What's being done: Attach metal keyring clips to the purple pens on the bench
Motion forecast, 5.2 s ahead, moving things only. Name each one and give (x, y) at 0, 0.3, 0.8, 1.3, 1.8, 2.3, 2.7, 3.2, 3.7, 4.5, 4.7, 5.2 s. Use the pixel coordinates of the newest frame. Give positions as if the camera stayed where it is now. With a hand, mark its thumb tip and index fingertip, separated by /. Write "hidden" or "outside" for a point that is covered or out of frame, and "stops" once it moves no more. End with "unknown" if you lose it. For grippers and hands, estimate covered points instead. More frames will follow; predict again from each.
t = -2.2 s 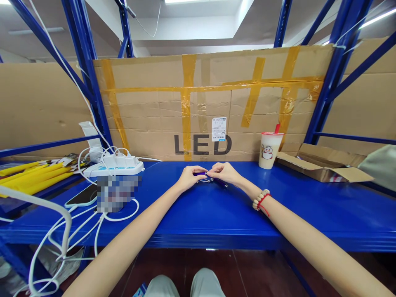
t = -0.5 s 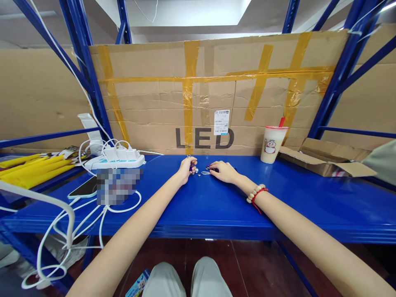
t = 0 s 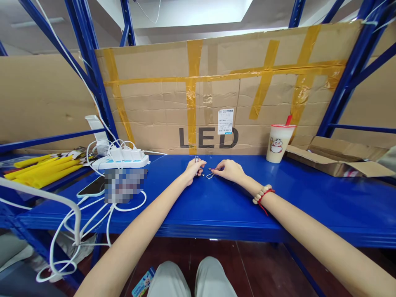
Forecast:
purple pen: (204, 164) (209, 173) hidden hidden hidden (213, 167) (212, 156) (212, 154) (217, 156) (231, 162) (230, 163) (226, 165)
pale pink pen: (197, 163) (197, 161) (197, 161) (197, 162) (200, 161) (200, 160) (200, 157) (205, 160) (202, 160) (195, 168) (197, 169) (196, 157)
left hand: (207, 162)/(202, 163) (207, 161)/(201, 163) (207, 160)/(202, 162) (207, 161)/(202, 163) (205, 162)/(202, 163) (205, 160)/(202, 164) (207, 157)/(203, 162) (209, 161)/(209, 165) (208, 160)/(208, 163) (191, 166)/(195, 165) (196, 169)/(196, 169) (192, 160)/(194, 158)
right hand: (212, 171)/(216, 173) (213, 173)/(214, 173) (213, 172)/(215, 173) (215, 169)/(215, 171) (208, 167)/(205, 163) (208, 168)/(208, 170) (213, 159)/(211, 162) (211, 158)/(209, 158) (210, 160)/(207, 158) (232, 162)/(230, 160) (233, 166)/(232, 164) (218, 164)/(214, 163)

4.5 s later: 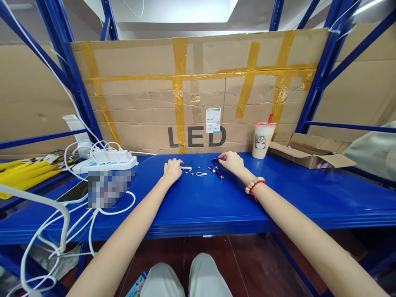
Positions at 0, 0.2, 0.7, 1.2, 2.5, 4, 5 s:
pale pink pen: (185, 167) (187, 168) (185, 156) (185, 155) (185, 161) (181, 161) (180, 159)
left hand: (181, 166)/(184, 165) (186, 168)/(185, 168) (181, 159)/(183, 157) (187, 157)/(185, 158) (190, 163)/(192, 163) (189, 166)/(183, 163) (189, 158)/(186, 160)
right hand: (220, 160)/(218, 158) (221, 164)/(220, 162) (207, 163)/(203, 162) (197, 174)/(195, 172) (196, 176)/(195, 175) (217, 148)/(214, 142) (194, 184)/(193, 177)

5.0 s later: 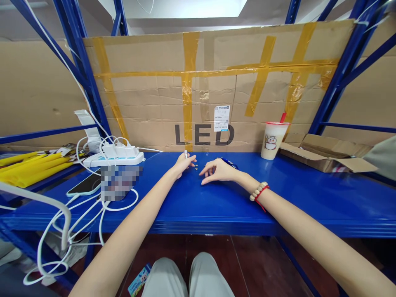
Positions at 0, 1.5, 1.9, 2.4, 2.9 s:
left hand: (196, 156)/(192, 157) (203, 162)/(196, 168) (205, 166)/(197, 169) (197, 157)/(193, 162) (203, 158)/(193, 162)
right hand: (201, 182)/(199, 175) (204, 167)/(206, 167) (200, 162)/(199, 162) (201, 165)/(197, 158) (199, 172)/(197, 172)

